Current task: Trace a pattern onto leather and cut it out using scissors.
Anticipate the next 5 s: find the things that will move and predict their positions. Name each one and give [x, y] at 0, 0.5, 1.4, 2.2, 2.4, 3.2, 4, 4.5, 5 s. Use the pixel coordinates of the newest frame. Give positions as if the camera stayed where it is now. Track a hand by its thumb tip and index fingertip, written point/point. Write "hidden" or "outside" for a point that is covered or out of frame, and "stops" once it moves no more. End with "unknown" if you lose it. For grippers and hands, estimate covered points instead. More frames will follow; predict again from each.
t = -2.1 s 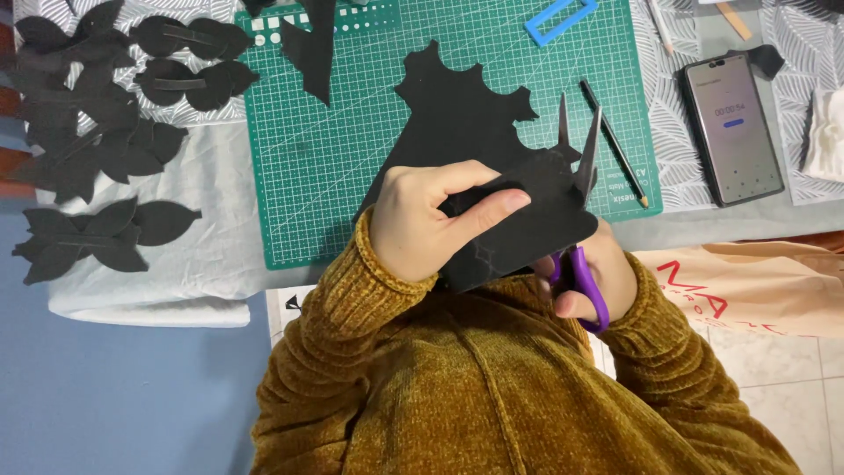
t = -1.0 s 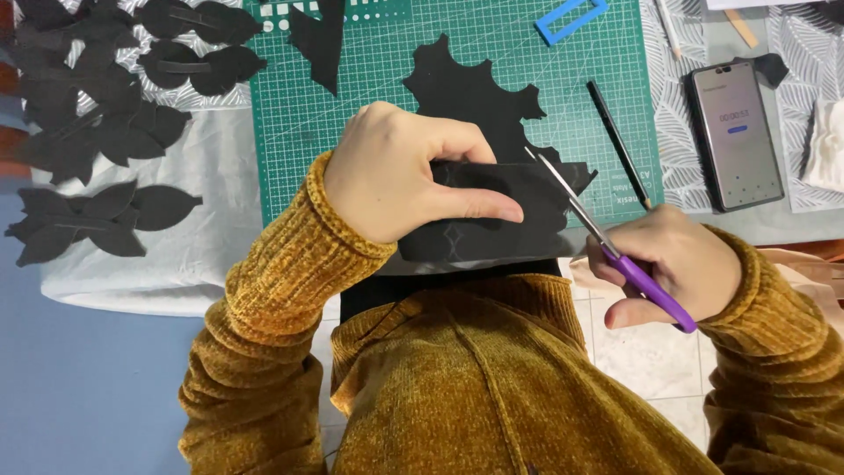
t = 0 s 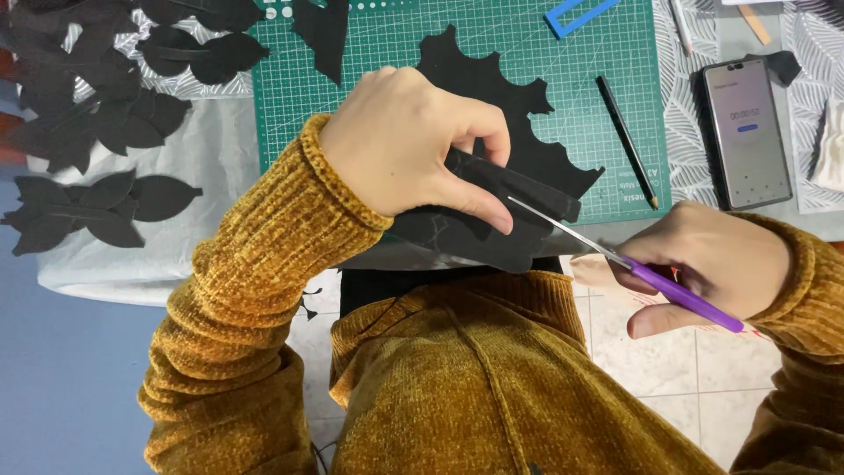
purple-handled scissors: [620, 259] [584, 244] [578, 197] [587, 221] [592, 229] [631, 244] [566, 218] [569, 217] [582, 232]
black leather strip with traced scallop pattern: [485, 214] [496, 222] [561, 225] [540, 237] [536, 238] [517, 238] [491, 145] [488, 154] [488, 155]
left hand: [509, 229]/[484, 160] [529, 193]/[513, 182] [553, 196]/[538, 184] [546, 203]/[532, 195] [542, 203]/[529, 197] [512, 226]/[512, 213] [554, 160]/[533, 105] [551, 179]/[535, 117] [557, 185]/[541, 113]
right hand: [636, 345]/[653, 300] [611, 325]/[579, 290] [569, 302]/[543, 271] [558, 323]/[543, 288] [572, 324]/[573, 294] [636, 331]/[650, 299] [528, 287]/[530, 272] [539, 288]/[541, 263] [550, 308]/[563, 285]

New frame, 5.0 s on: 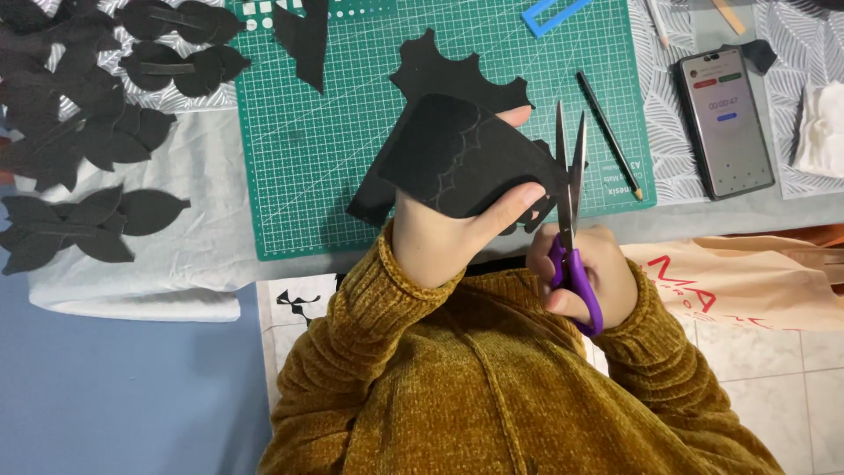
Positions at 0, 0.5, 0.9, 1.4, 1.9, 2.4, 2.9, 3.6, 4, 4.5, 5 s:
purple-handled scissors: [568, 231] [577, 240] [579, 242] [582, 246] [588, 250] [601, 256] [567, 174] [559, 207] [636, 147] [583, 206] [531, 239]
black leather strip with traced scallop pattern: [468, 158] [473, 160] [478, 159] [483, 158] [489, 158] [492, 160] [442, 165] [456, 154] [515, 172] [484, 165] [518, 150]
left hand: [539, 185]/[518, 115] [539, 194]/[529, 136] [548, 193]/[530, 120] [549, 194]/[535, 116] [549, 202]/[539, 124] [554, 208]/[546, 126] [475, 188]/[464, 141] [499, 210]/[467, 163] [503, 233]/[495, 147] [498, 171]/[487, 195] [509, 175]/[492, 209]
right hand: [539, 308]/[552, 284] [552, 318]/[571, 293] [553, 323]/[572, 294] [564, 328]/[579, 294] [567, 328]/[597, 295] [579, 330]/[603, 302] [537, 197]/[567, 196] [545, 253]/[555, 237] [559, 176]/[595, 181] [536, 246]/[543, 236] [508, 305]/[495, 274]

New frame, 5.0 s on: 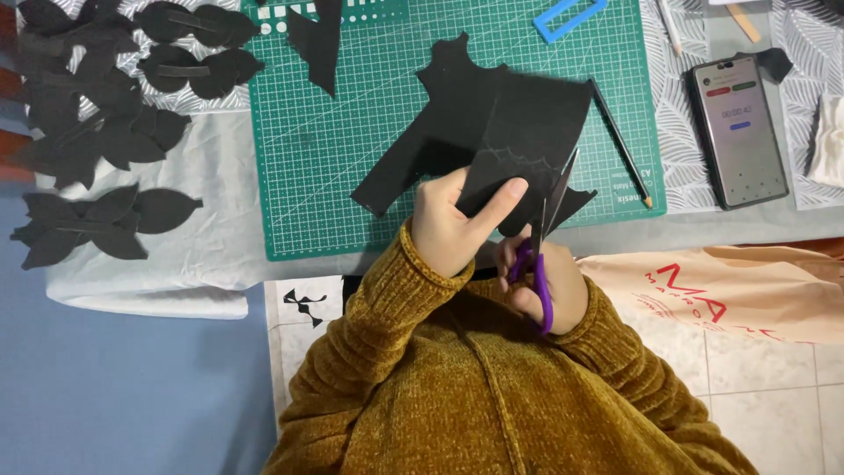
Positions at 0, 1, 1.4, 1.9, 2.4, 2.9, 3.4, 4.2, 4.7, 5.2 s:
purple-handled scissors: [539, 241] [544, 246] [549, 242] [555, 247] [557, 248] [556, 234] [570, 243] [595, 251] [601, 249] [609, 249]
black leather strip with traced scallop pattern: [527, 152] [540, 158] [543, 158] [542, 160] [549, 159] [560, 149] [545, 164] [546, 170] [553, 178] [558, 173]
left hand: [518, 177]/[501, 211] [534, 193]/[506, 225] [534, 193]/[509, 221] [532, 196]/[503, 226] [524, 196]/[517, 214] [551, 201]/[543, 216] [551, 196]/[536, 211] [535, 207]/[529, 197] [543, 207]/[527, 201] [544, 206]/[520, 201]
right hand: [515, 306]/[503, 276] [521, 295]/[511, 285] [520, 306]/[519, 291] [525, 313]/[529, 293] [524, 313]/[530, 291] [525, 298]/[519, 265] [534, 318]/[543, 284] [582, 328]/[606, 292] [598, 326]/[611, 283] [607, 323]/[625, 285]

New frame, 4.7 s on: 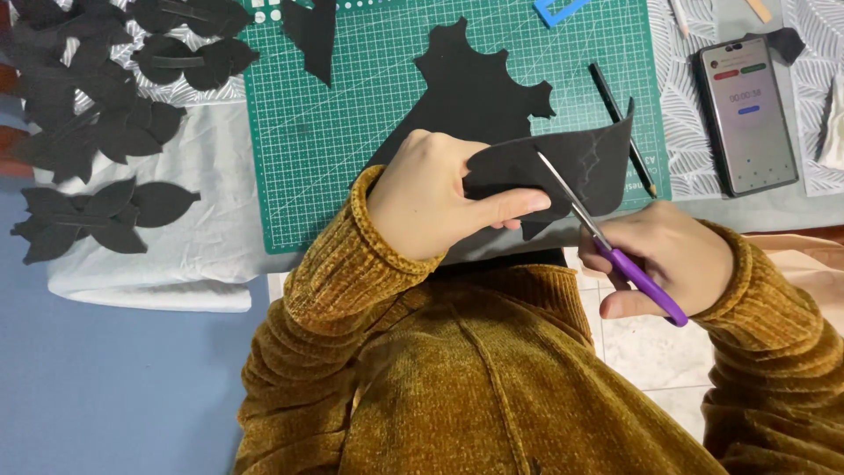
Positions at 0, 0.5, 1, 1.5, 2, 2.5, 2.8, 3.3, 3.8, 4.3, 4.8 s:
purple-handled scissors: [603, 243] [611, 242] [612, 243] [567, 223] [564, 230] [562, 228] [565, 229] [569, 242] [574, 246] [591, 253] [603, 256]
black leather strip with traced scallop pattern: [551, 172] [556, 167] [557, 161] [548, 166] [562, 160] [572, 151] [561, 166] [548, 181] [551, 188] [553, 197] [547, 184]
left hand: [541, 202]/[525, 196] [542, 201]/[518, 196] [543, 203]/[520, 189] [536, 181]/[541, 171] [537, 196]/[539, 184] [538, 200]/[534, 212] [535, 199]/[526, 217] [520, 189]/[528, 208] [523, 192]/[525, 206] [525, 197]/[513, 199] [536, 185]/[493, 175]
right hand: [600, 321]/[614, 277] [610, 318]/[627, 278] [614, 321]/[633, 280] [558, 313]/[528, 275] [551, 311]/[509, 263] [538, 296]/[508, 265] [540, 304]/[528, 281] [543, 326]/[549, 296] [554, 329]/[555, 290] [580, 337]/[596, 296] [601, 341]/[622, 297]

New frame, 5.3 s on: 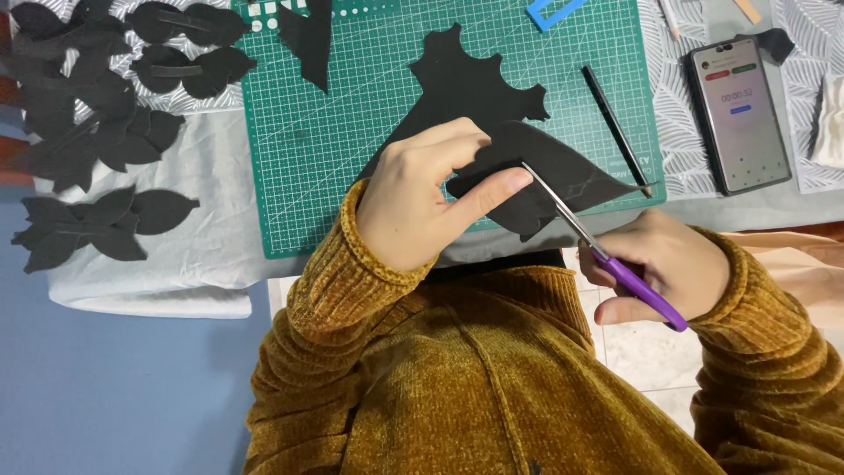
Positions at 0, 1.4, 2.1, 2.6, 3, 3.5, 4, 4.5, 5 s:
purple-handled scissors: [597, 249] [573, 225] [570, 227] [564, 237] [568, 241] [566, 233] [569, 234] [584, 212] [549, 210]
black leather strip with traced scallop pattern: [534, 172] [566, 183] [549, 199] [526, 203] [518, 205] [515, 208] [521, 203] [544, 169] [529, 159]
left hand: [527, 179]/[488, 174] [551, 216]/[557, 213] [540, 209]/[548, 209] [515, 189]/[536, 187] [512, 190]/[531, 152] [516, 199]/[542, 163] [512, 196]/[539, 177] [530, 194]/[532, 184] [528, 157]/[515, 163]
right hand: [595, 327]/[618, 291] [547, 301]/[507, 251] [544, 307]/[515, 233] [540, 319]/[550, 294] [552, 321]/[563, 293] [563, 322]/[535, 289] [564, 318]/[567, 280] [549, 285]/[556, 267] [515, 291]/[515, 259]

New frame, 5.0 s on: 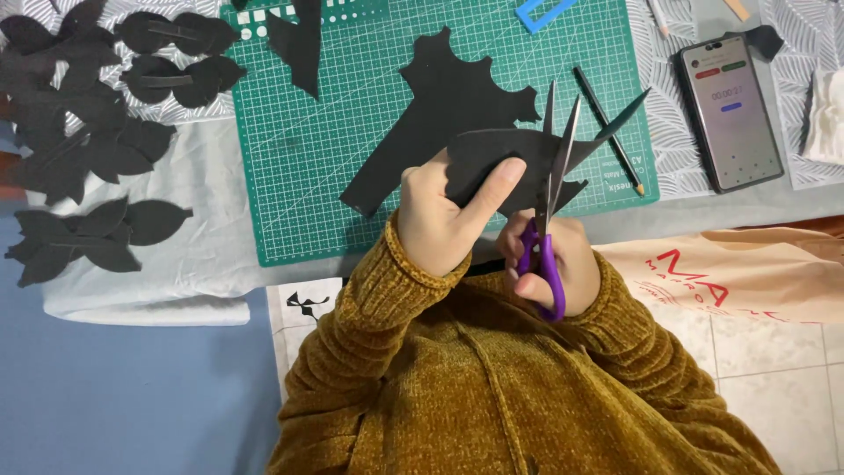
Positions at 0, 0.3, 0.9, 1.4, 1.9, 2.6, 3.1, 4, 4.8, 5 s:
purple-handled scissors: [545, 214] [552, 214] [561, 219] [578, 220] [588, 226] [557, 223] [554, 215] [553, 214] [561, 235] [562, 235]
black leather strip with traced scallop pattern: [521, 165] [528, 172] [539, 180] [530, 181] [523, 185] [529, 203] [552, 224] [553, 227] [532, 236] [528, 239]
left hand: [519, 163]/[508, 169] [526, 164]/[517, 171] [523, 169]/[517, 178] [524, 180]/[515, 166] [520, 184]/[512, 174] [524, 187]/[520, 190] [533, 205]/[536, 208] [537, 190]/[530, 209] [519, 199]/[490, 232] [522, 199]/[491, 230]
right hand: [511, 297]/[512, 263] [524, 291]/[523, 263] [544, 303]/[550, 268] [573, 305]/[593, 265] [585, 304]/[609, 262] [548, 319]/[526, 278] [537, 308]/[493, 253] [537, 298]/[501, 281] [550, 322]/[533, 292] [552, 327]/[555, 296]

